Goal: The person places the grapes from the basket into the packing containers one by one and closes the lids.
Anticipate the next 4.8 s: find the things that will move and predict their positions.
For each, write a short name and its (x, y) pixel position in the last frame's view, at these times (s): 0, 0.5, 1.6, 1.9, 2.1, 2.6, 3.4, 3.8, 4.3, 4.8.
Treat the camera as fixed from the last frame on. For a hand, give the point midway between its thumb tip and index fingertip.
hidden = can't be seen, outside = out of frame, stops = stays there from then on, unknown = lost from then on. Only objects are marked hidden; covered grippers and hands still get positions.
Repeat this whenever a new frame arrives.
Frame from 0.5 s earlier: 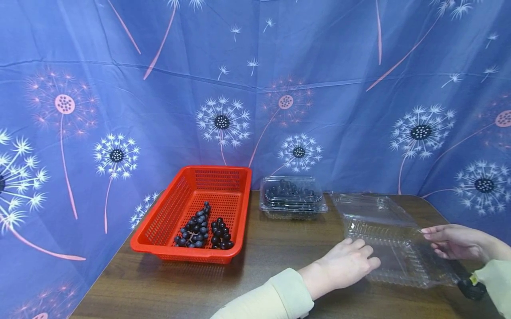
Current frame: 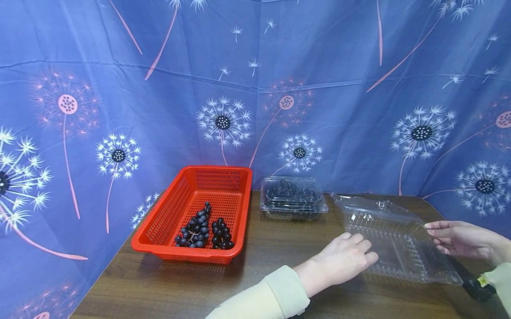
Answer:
clear plastic clamshell container: (393, 237) (389, 230) (372, 220) (364, 218) (357, 218) (345, 217) (326, 223) (316, 226) (307, 228) (304, 231)
left hand: (375, 263) (374, 257) (353, 252) (344, 250) (336, 251) (321, 255) (299, 262) (287, 265) (280, 270) (277, 277)
right hand: (438, 233) (440, 223) (420, 212) (411, 210) (406, 210) (392, 208) (371, 215) (361, 219) (350, 224) (346, 231)

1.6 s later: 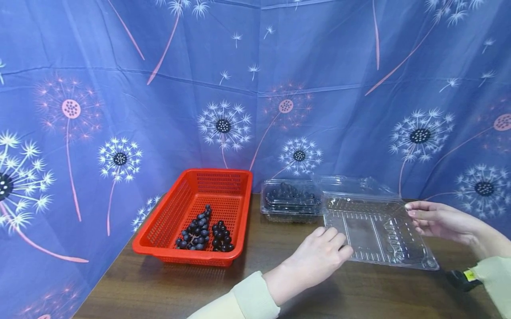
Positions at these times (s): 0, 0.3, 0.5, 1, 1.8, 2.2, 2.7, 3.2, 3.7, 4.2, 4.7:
clear plastic clamshell container: (370, 222) (362, 219) (355, 219) (343, 219) (324, 225) (315, 227) (306, 230) (303, 233) stops
left hand: (352, 254) (343, 252) (336, 252) (320, 257) (299, 264) (286, 266) (280, 272) (276, 279) (274, 284) stops
right hand: (419, 214) (410, 212) (404, 212) (391, 210) (370, 217) (360, 220) (349, 226) (345, 233) (342, 239) (340, 242) (338, 243)

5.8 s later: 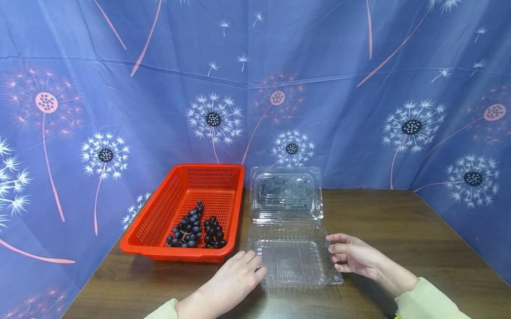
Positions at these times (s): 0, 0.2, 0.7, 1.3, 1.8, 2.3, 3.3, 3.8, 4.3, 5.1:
left hand: (264, 279) (264, 278) (262, 277) (258, 266) (252, 232) (233, 212) (206, 204) (203, 209) (201, 222) (203, 215)

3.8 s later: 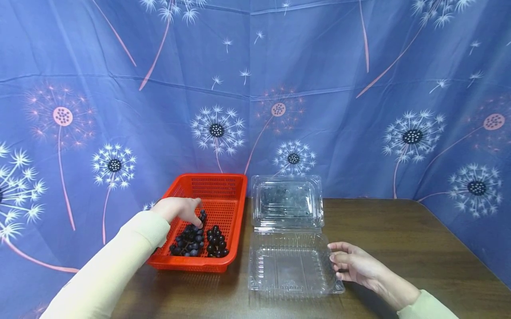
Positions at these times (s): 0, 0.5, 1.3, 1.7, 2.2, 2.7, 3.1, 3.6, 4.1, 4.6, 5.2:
large bunch of dark purple grapes: (191, 238) (191, 238) (192, 236) (193, 237) (191, 234) (191, 227) (192, 218) (195, 207) (197, 203) (199, 196) (202, 193)
left hand: (206, 217) (204, 229) (205, 223) (208, 223) (210, 218) (211, 210) (211, 204) (211, 196) (210, 190) (210, 185) (210, 182)

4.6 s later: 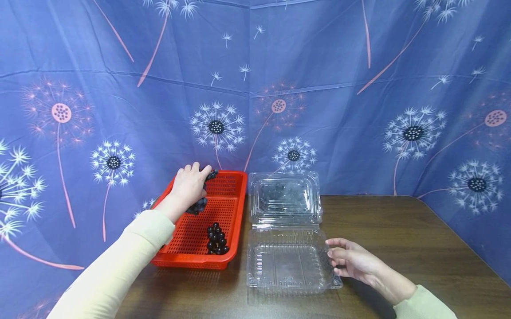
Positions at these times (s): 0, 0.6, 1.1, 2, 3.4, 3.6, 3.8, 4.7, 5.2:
large bunch of dark purple grapes: (200, 194) (202, 191) (208, 189) (219, 188) (252, 205) (255, 210) (259, 215) (274, 231) (278, 239)
left hand: (210, 182) (210, 180) (215, 178) (222, 177) (257, 197) (260, 202) (265, 207) (281, 223) (284, 232)

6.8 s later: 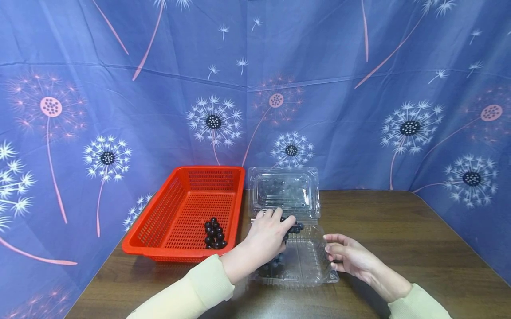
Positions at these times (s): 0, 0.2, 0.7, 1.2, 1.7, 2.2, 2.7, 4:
large bunch of dark purple grapes: (279, 245) (280, 245) (284, 248) (285, 250) stops
left hand: (292, 235) (296, 235) (303, 235) (304, 239) (306, 244) (307, 245) (309, 244) (303, 241)

